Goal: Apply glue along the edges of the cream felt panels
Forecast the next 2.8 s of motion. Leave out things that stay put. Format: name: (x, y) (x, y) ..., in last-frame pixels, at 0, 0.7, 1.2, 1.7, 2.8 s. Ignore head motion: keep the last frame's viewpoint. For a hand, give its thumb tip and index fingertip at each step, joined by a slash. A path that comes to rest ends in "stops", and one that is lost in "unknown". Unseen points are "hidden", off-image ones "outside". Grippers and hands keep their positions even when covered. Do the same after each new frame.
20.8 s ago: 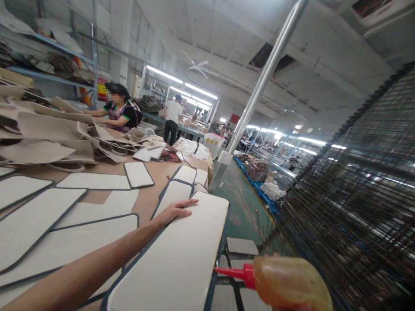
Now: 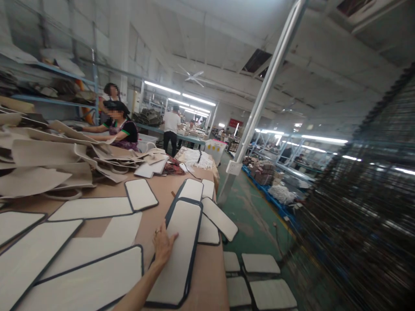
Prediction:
cream felt panel with dark trim: (178, 251) outside outside outside hidden
left hand: (172, 230)/(164, 221) (226, 271)/(218, 279) outside unknown

